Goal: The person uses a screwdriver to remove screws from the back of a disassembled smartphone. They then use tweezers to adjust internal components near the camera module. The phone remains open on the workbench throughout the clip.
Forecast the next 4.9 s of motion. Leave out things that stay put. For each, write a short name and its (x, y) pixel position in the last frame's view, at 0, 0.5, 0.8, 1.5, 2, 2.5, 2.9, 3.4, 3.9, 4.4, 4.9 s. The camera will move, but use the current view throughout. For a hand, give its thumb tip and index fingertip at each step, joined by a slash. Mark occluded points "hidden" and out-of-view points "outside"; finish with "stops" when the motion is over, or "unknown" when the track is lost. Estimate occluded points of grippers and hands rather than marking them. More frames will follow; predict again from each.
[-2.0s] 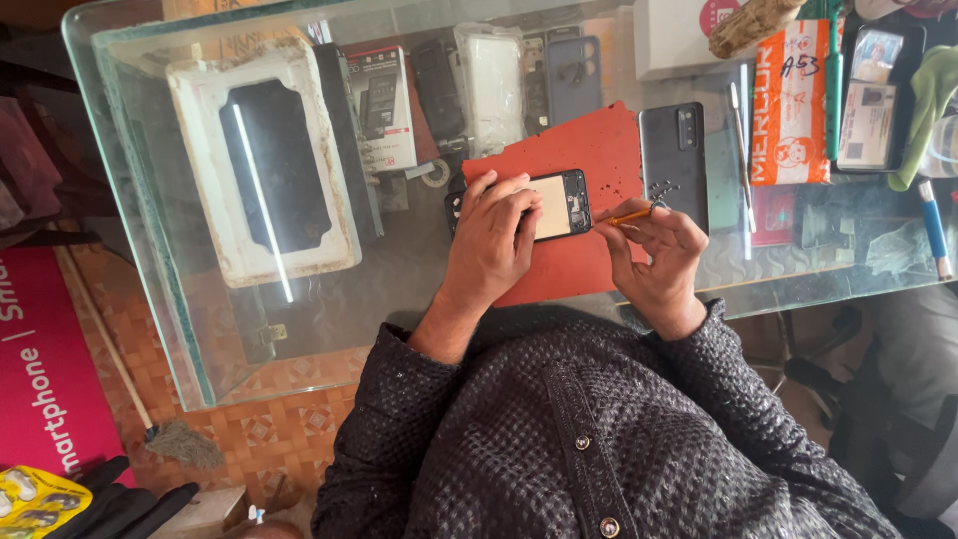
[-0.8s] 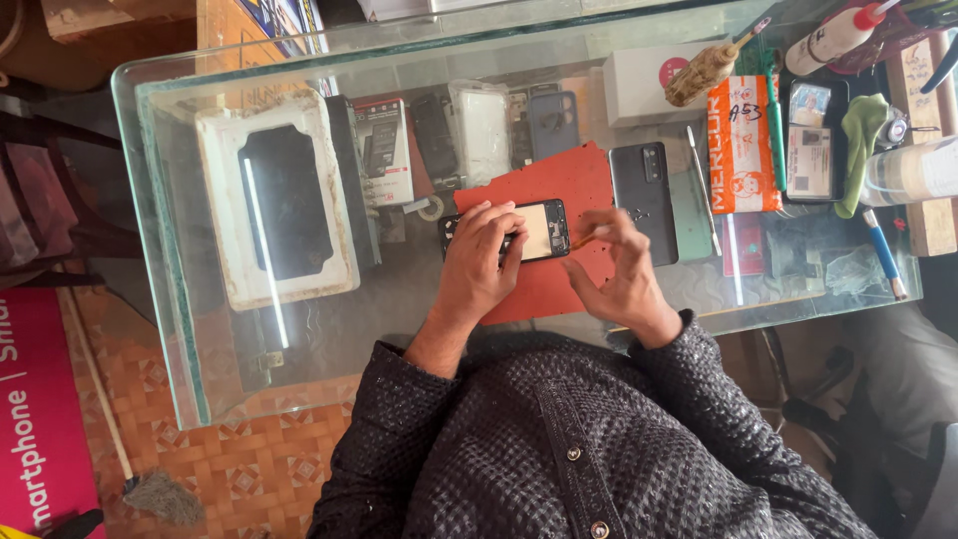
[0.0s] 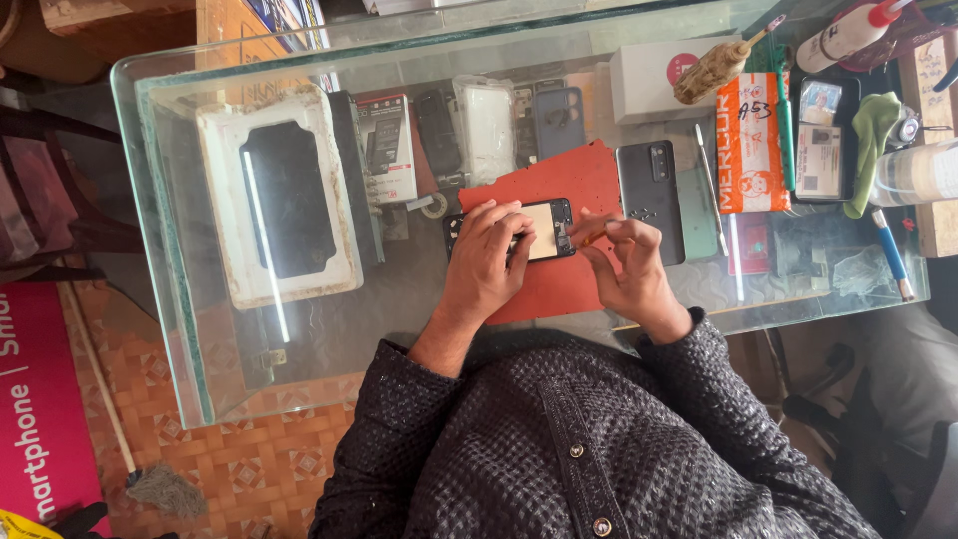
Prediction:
orange precision screwdriver: (593, 235) (601, 234) (590, 224) (558, 248) (562, 255) (648, 219) (652, 216) (618, 208) (605, 207) (604, 208) (592, 212)
left hand: (531, 233)/(527, 221) (533, 233)/(528, 224) (535, 233)/(530, 223) (535, 233)/(530, 223) (536, 233)/(535, 224) (616, 239)/(616, 216) (606, 225)/(623, 203) (561, 273)/(543, 230) (560, 267)/(543, 231) stops
right hand: (582, 247)/(609, 223) (603, 243)/(629, 216) (605, 249)/(596, 225) (570, 256)/(585, 252) (571, 260)/(582, 250) (652, 229)/(664, 215) (654, 227)/(663, 212) (608, 218)/(640, 187) (594, 219)/(630, 199) (593, 219)/(627, 199) (582, 218)/(596, 194)

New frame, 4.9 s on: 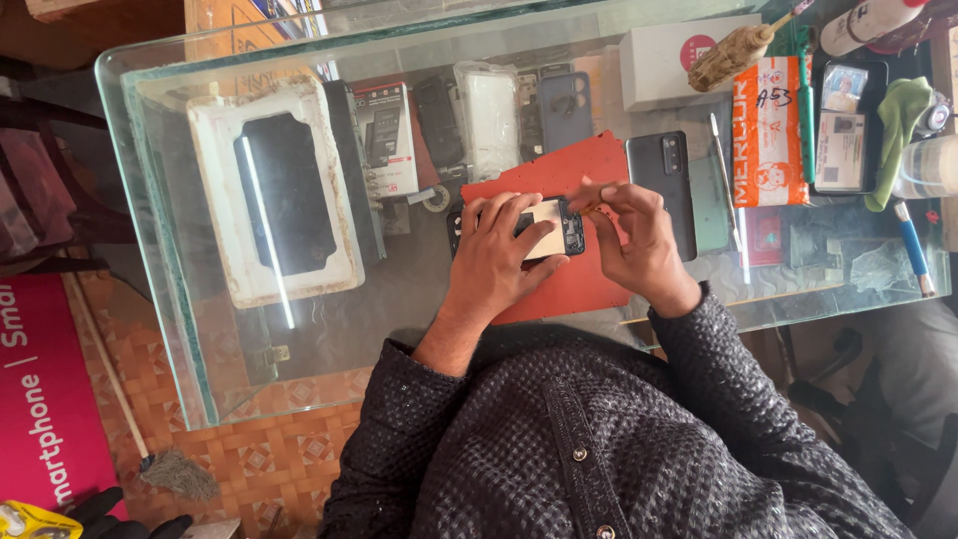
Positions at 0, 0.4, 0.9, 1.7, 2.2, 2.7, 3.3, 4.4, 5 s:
orange precision screwdriver: (600, 207) (595, 205) (610, 195) (609, 250) (679, 242) (693, 242) (707, 238) (700, 238) (714, 243)
left hand: (566, 259)/(549, 224) (565, 259)/(551, 223) (574, 268)/(578, 225) (575, 263)/(573, 234) (570, 217)/(570, 219) (569, 210)/(567, 211) (562, 206)/(559, 218) (563, 209)/(562, 216) (565, 220)/(560, 217)
right hand: (589, 211)/(605, 188) (592, 220)/(612, 196) (591, 207)/(632, 173) (593, 232)/(587, 203) (670, 217)/(661, 193) (687, 214)/(683, 192) (714, 212)/(711, 186) (710, 207)/(706, 187) (704, 210)/(702, 185)

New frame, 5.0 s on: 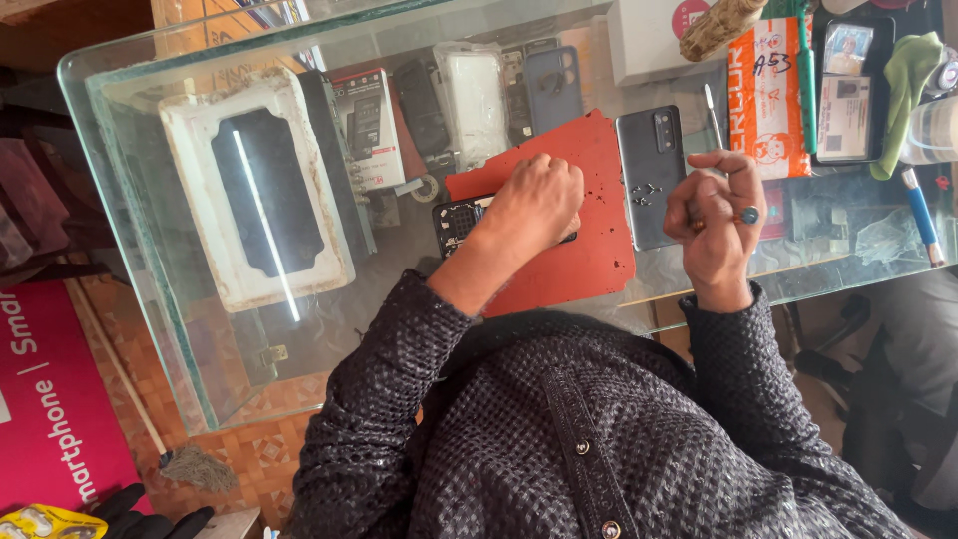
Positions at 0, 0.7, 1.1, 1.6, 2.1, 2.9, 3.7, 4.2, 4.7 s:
orange precision screwdriver: (713, 220) (609, 173) (644, 173) (665, 178) (661, 180) (635, 179) (581, 178) (585, 170) (594, 165)
left hand: (560, 203)/(554, 200) (566, 252)/(555, 196) (556, 209)/(554, 206) (558, 197)/(555, 203) (558, 191)/(553, 199) (554, 215)/(549, 191) (558, 237)/(548, 189) (559, 235)/(549, 187) (568, 245)/(561, 196)
right hand: (701, 186)/(699, 161) (593, 181)/(639, 156) (626, 181)/(684, 160) (646, 184)/(705, 170) (643, 184)/(703, 168) (623, 189)/(674, 168) (571, 188)/(598, 160) (579, 182)/(602, 149) (576, 184)/(615, 147)

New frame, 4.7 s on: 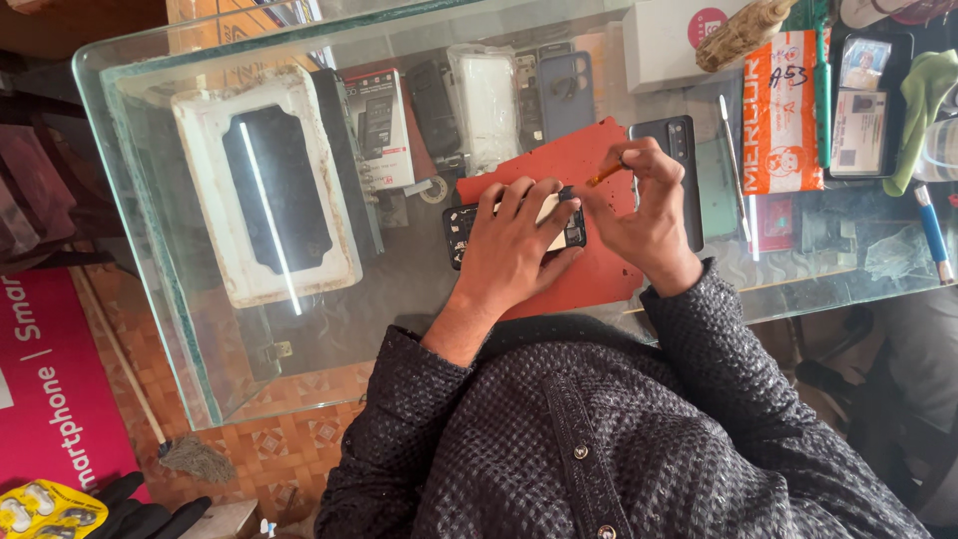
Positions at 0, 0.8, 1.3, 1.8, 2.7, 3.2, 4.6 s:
opened black smartphone: (513, 226) (514, 227) (532, 215) (538, 248) (491, 258) (516, 275) (527, 282)
orange precision screwdriver: (605, 172) (667, 165) (664, 183) (587, 240) (601, 210) hidden (601, 226)
left hand: (575, 251)/(570, 201) (562, 259)/(570, 200) (530, 196)/(525, 191) (523, 208)/(524, 193) (465, 199)/(540, 192) (522, 221)/(566, 196) (535, 229)/(578, 231)
right hand: (586, 190)/(627, 155) (645, 178)/(702, 149) (655, 203)/(647, 181) (589, 249)/(572, 232) (604, 223)/(610, 207) (562, 220)/(571, 210) (574, 216)/(580, 208)

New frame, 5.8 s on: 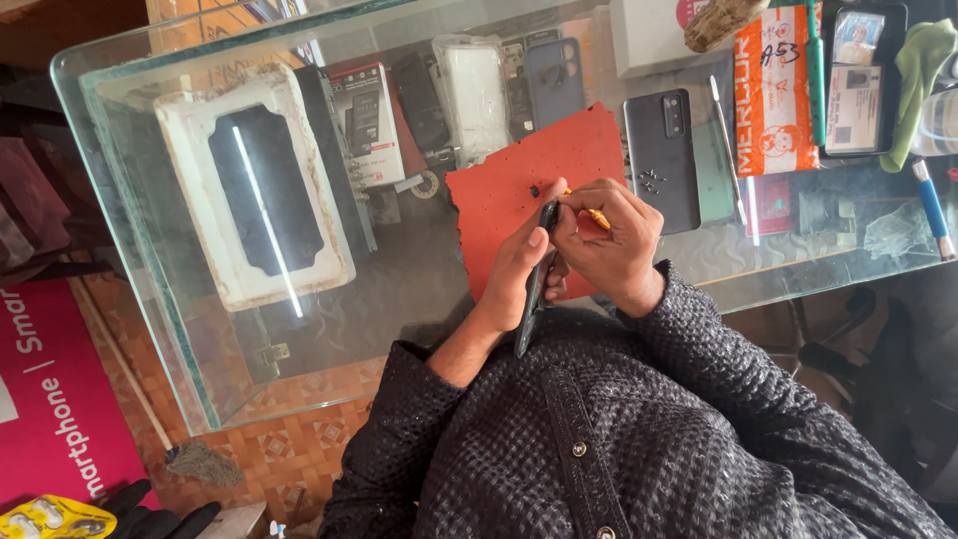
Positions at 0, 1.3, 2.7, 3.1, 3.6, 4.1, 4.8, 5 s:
opened black smartphone: (536, 279) (533, 279) (543, 270) (542, 270) (541, 272) (521, 264) stops
orange precision screwdriver: (596, 216) (596, 216) (596, 216) (596, 216) (596, 216) (596, 216) (615, 193) (585, 189)
left hand: (536, 226)/(562, 186) (540, 234)/(553, 186) (555, 233)/(552, 179) (553, 240)/(550, 179) (557, 238)/(557, 184) (509, 217)/(533, 176) (518, 211)/(506, 231) (520, 209)/(504, 231)
right hand: (566, 206)/(572, 202) (564, 216)/(599, 186) (568, 209)/(600, 194) (567, 210)/(608, 198) (569, 208)/(611, 203) (620, 184)/(628, 175) (598, 196)/(606, 179) (574, 198)/(610, 167)

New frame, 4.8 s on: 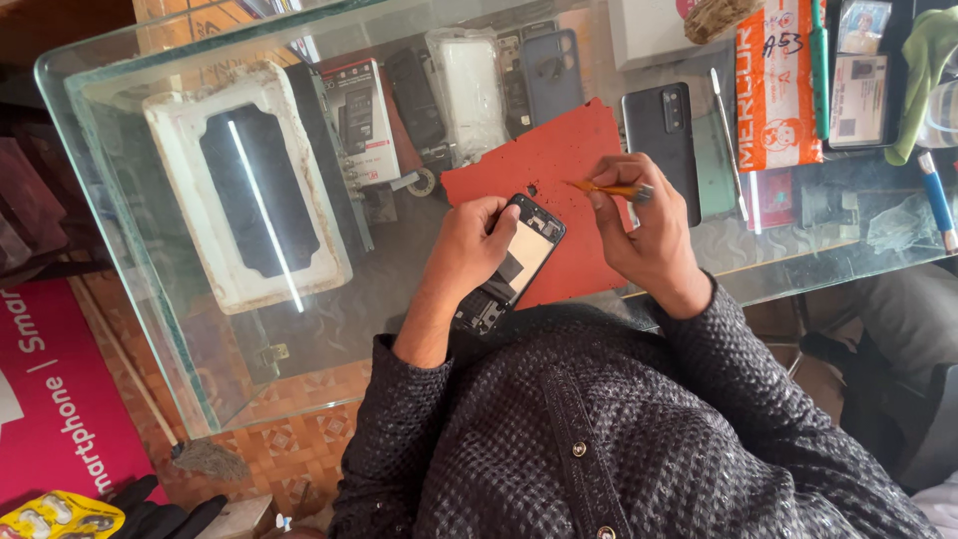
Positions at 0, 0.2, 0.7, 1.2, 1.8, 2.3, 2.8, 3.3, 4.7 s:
opened black smartphone: (512, 265) (515, 263) (512, 264) (513, 265) (514, 262) (507, 260) (485, 221) (478, 202) (498, 202)
orange precision screwdriver: (614, 190) (583, 187) (562, 182) (563, 184) (583, 178) (722, 139) (701, 161) (701, 161) (736, 128)
left hand: (516, 208)/(504, 228) (518, 206)/(502, 228) (520, 202)/(508, 224) (520, 201)/(512, 224) (518, 205)/(506, 227) (475, 197)/(529, 197) (430, 176)/(471, 130) (408, 172)/(456, 122) (444, 172)/(476, 123)
right hand: (597, 192)/(605, 175) (572, 194)/(609, 163) (553, 195)/(591, 173) (554, 195)/(589, 175) (579, 185)/(615, 167) (720, 157)/(728, 145) (731, 171)/(744, 180) (736, 196)/(749, 205) (724, 149)/(740, 148)

